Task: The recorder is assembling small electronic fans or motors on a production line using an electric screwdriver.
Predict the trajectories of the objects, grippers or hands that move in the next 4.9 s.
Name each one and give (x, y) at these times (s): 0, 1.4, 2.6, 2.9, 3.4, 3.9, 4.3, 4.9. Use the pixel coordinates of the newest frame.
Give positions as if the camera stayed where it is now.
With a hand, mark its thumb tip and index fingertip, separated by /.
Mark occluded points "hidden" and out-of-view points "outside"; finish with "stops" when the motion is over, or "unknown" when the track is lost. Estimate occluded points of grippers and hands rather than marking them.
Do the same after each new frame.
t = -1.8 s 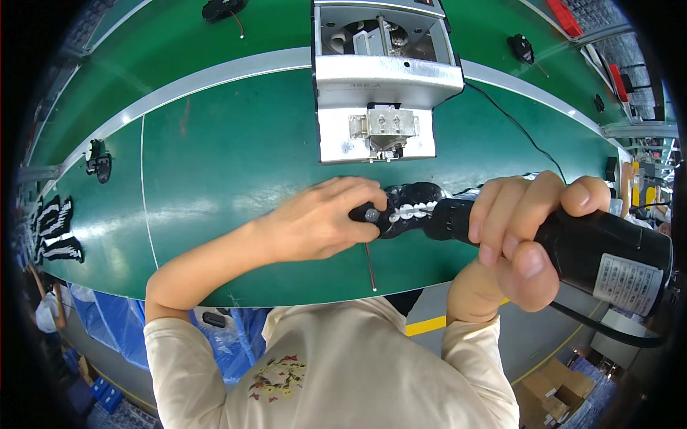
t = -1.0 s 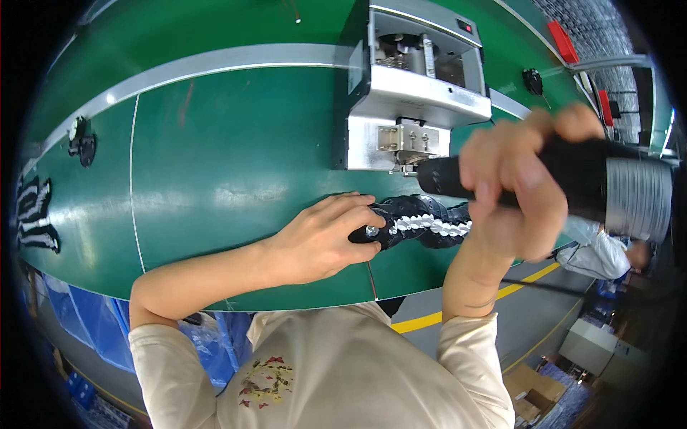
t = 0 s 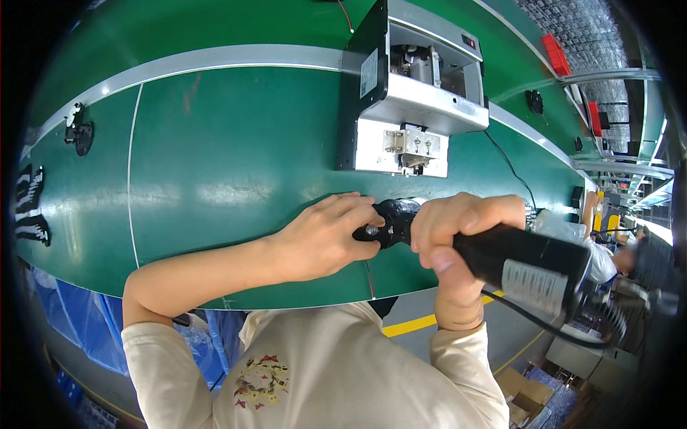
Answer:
black electric screwdriver: (499, 255) (481, 309) (567, 259) (558, 253) (544, 246) (545, 246) (549, 249) (561, 254)
black motor housing with red wire: (372, 226) (374, 232) (350, 245) (244, 113) (317, 6) stops
black motor housing with red wire: (75, 117) (75, 117) (75, 117) (75, 117) (71, 122) (56, 112) (239, 221) (333, 239)
left hand: (355, 254)/(371, 248) (364, 256)/(371, 250) (327, 266)/(353, 257) (215, 141)/(232, 103) (68, 127)/(56, 132) (65, 101)/(56, 101) (243, 218)/(216, 206) (323, 259)/(330, 250)
right hand: (432, 251)/(484, 211) (419, 302)/(471, 283) (553, 267)/(604, 207) (540, 262)/(584, 199) (532, 249)/(569, 206) (528, 246)/(567, 203) (527, 251)/(568, 203) (530, 253)/(569, 198)

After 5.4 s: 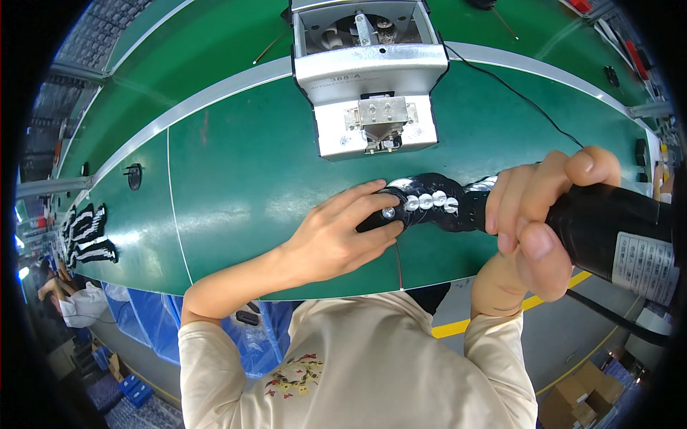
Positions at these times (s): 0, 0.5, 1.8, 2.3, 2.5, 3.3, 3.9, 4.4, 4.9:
black electric screwdriver: (580, 223) (569, 222) (298, 176) (239, 191) (257, 178) (336, 184) (238, 226) (220, 224) (526, 250)
black motor housing with red wire: (381, 210) (385, 211) (351, 208) (353, 210) (351, 208) (353, 211) (353, 211) (353, 210) (361, 211)
left hand: (383, 241)/(395, 227) (392, 235)/(393, 230) (369, 239)/(378, 232) (368, 240)/(377, 234) (366, 239)/(376, 234) (366, 241)/(379, 232) (368, 242)/(380, 234) (368, 250)/(378, 235) (360, 242)/(376, 229)
right hand: (520, 236)/(578, 134) (528, 242)/(587, 132) (402, 215)/(449, 116) (360, 239)/(381, 186) (365, 223)/(392, 148) (426, 207)/(487, 107) (370, 287)/(396, 264) (358, 285)/(378, 264) (564, 266)/(630, 143)

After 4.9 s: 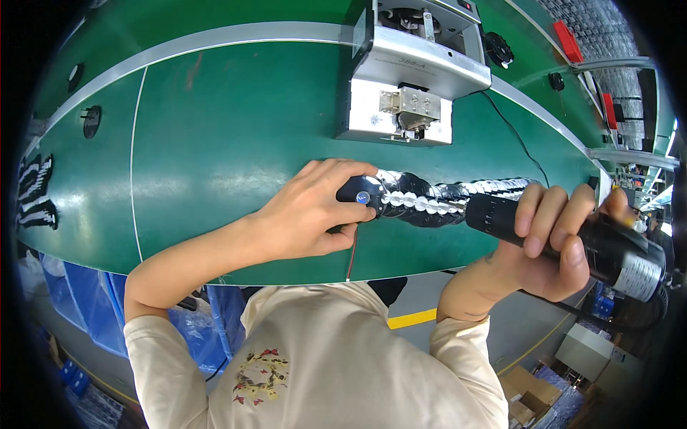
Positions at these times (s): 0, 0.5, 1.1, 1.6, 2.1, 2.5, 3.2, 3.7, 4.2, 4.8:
black electric screwdriver: (569, 236) (553, 208) (562, 145) stops
black motor housing with red wire: (362, 195) (271, 97) (517, 31) stops
glossy black round plate: (91, 121) (91, 121) (91, 121) (91, 121) (91, 121) (122, 126) (247, 190) (256, 187) (253, 200) (263, 204)
small white plastic gear with shaft: hidden hidden (36, 150) (36, 150) (42, 135) (51, 116) (301, 237) (307, 206) (316, 185) (313, 187)
left hand: (345, 228)/(365, 216) (251, 125)/(267, 82) (45, 162)/(42, 152) (37, 153)/(34, 152) (36, 154)/(36, 146) (50, 130)/(48, 115) (290, 247)/(287, 223) (279, 225)/(257, 160) (267, 219)/(255, 184) (270, 224)/(259, 187)
right hand: (571, 254)/(620, 184) (553, 200)/(581, 140) (319, 241)/(392, 210) (104, 158)/(105, 93) (93, 147)/(95, 89) (119, 145)/(124, 87) (299, 247)/(299, 227) (313, 214)/(322, 202) (323, 182)/(329, 171) (324, 186)/(328, 176)

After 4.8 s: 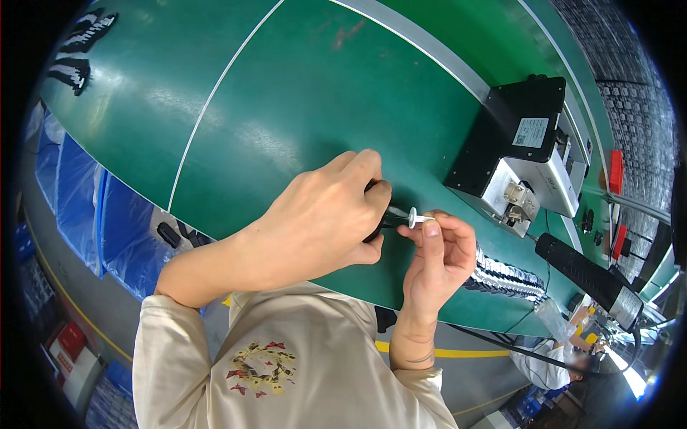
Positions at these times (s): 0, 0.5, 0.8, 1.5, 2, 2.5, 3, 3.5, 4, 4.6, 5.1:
black electric screwdriver: (590, 279) (590, 279) (590, 279) (590, 279) (590, 279) (597, 274) (595, 287) (586, 296) (581, 300) (575, 311) (607, 259)
black motor housing with red wire: outside outside outside outside outside outside (316, 122) (332, 176) (405, 225) (410, 233) (419, 241)
glossy black round plate: (374, 212) (383, 222) (384, 223) (432, 236) (440, 240) (440, 240) (440, 240) (440, 240) (440, 240) hidden hidden
small white plastic gear with shaft: (414, 218) (415, 220) (410, 220) (441, 240) (455, 251) (455, 251) (455, 251) (455, 251) (455, 251) hidden hidden
left hand: (361, 231)/(374, 194) (360, 236)/(367, 204) (359, 235)/(363, 205) (422, 256)/(459, 229) (408, 130)/(432, 92) outside (344, 111)/(352, 92) (347, 210)/(376, 203) (407, 253)/(434, 258) (408, 256)/(427, 261) (417, 261)/(426, 260)
right hand: (430, 225)/(437, 217) (431, 224)/(435, 216) (426, 224)/(431, 219) (532, 338)/(548, 329) (536, 319)/(546, 321) (571, 267)/(600, 264) (592, 270)/(618, 244) (587, 289)/(613, 257) (581, 292)/(610, 255) (585, 341)/(621, 282) (628, 275)/(647, 225)

